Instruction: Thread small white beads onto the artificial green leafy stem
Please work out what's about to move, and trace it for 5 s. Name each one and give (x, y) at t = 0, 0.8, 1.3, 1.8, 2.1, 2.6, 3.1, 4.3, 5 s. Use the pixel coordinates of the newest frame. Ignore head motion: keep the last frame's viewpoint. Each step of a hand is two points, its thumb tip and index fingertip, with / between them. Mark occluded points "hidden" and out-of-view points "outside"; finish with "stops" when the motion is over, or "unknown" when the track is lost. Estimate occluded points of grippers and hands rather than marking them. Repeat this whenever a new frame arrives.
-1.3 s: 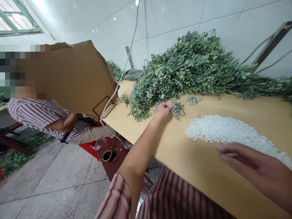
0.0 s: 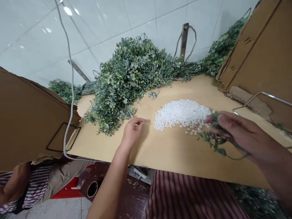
green leafy sprig: (218, 136) (205, 159) (199, 159) (199, 162) (198, 163) (199, 163) (200, 163) (201, 161) (208, 157)
small white bead: hidden (171, 131) (190, 146) (189, 147) (190, 148) (190, 148) (192, 149) (196, 148) (211, 142)
left hand: (142, 122)/(144, 121) (174, 132)/(171, 132) (194, 148)/(189, 145) (195, 150)/(188, 143) (194, 150)/(190, 146) (196, 150)/(190, 146) (198, 151)/(192, 146) (200, 150)/(194, 146) (198, 156)/(200, 149)
right hand: (215, 119)/(203, 124) (201, 146)/(200, 158) (193, 152)/(190, 157) (193, 152)/(189, 156) (192, 153)/(188, 156) (194, 154)/(190, 156) (195, 153)/(193, 157) (196, 152)/(194, 159) (204, 147)/(203, 151)

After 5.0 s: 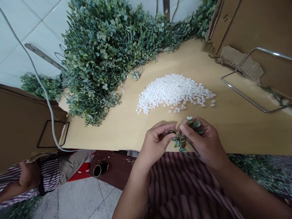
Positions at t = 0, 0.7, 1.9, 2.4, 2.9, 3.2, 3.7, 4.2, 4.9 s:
green leafy sprig: (185, 134) (181, 136) (186, 127) (186, 128) (183, 129) (183, 127) (190, 133) (183, 132) (183, 133)
small white bead: (189, 118) (176, 133) (193, 118) (196, 122) (193, 121) (190, 121) (203, 117) (191, 122) (189, 123)
left hand: (176, 134)/(179, 127) (174, 128)/(174, 123) (191, 134)/(181, 132) (175, 129)/(171, 124) (172, 132)/(169, 129) (180, 130)/(173, 130) (175, 143)/(174, 148) (146, 114)/(147, 112) (146, 111)/(148, 112)
right hand: (179, 125)/(182, 128) (176, 134)/(175, 137) (183, 124)/(182, 127) (180, 128)/(181, 133) (179, 130)/(178, 132) (176, 127)/(176, 128) (182, 124)/(179, 125) (173, 128)/(176, 134) (170, 128)/(174, 135)

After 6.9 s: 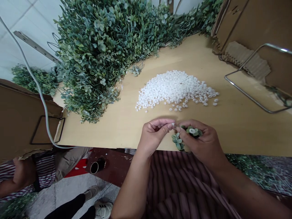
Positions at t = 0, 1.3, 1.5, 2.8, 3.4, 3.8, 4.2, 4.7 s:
green leafy sprig: (184, 136) (184, 136) (184, 136) (176, 149) (168, 144) (170, 132) (171, 133) (173, 136)
small white bead: (192, 131) (192, 132) (191, 132) (171, 164) (155, 149) hidden hidden hidden
small white bead: (173, 125) (174, 125) (175, 126) (170, 144) (157, 132) hidden hidden hidden
small white bead: hidden hidden hidden hidden hidden hidden (156, 120) (166, 125)
left hand: (177, 126)/(174, 123) (180, 126)/(176, 124) (182, 127)/(177, 125) (172, 130)/(171, 127) (164, 126)/(168, 126) (146, 113)/(150, 111) (158, 118)/(158, 118) (170, 126)/(171, 121)
right hand: (177, 129)/(177, 134) (179, 128)/(179, 135) (179, 129)/(177, 134) (228, 141)/(205, 163) (170, 131)/(167, 131) (167, 129)/(167, 129) (169, 129)/(168, 130) (170, 129)/(169, 132)

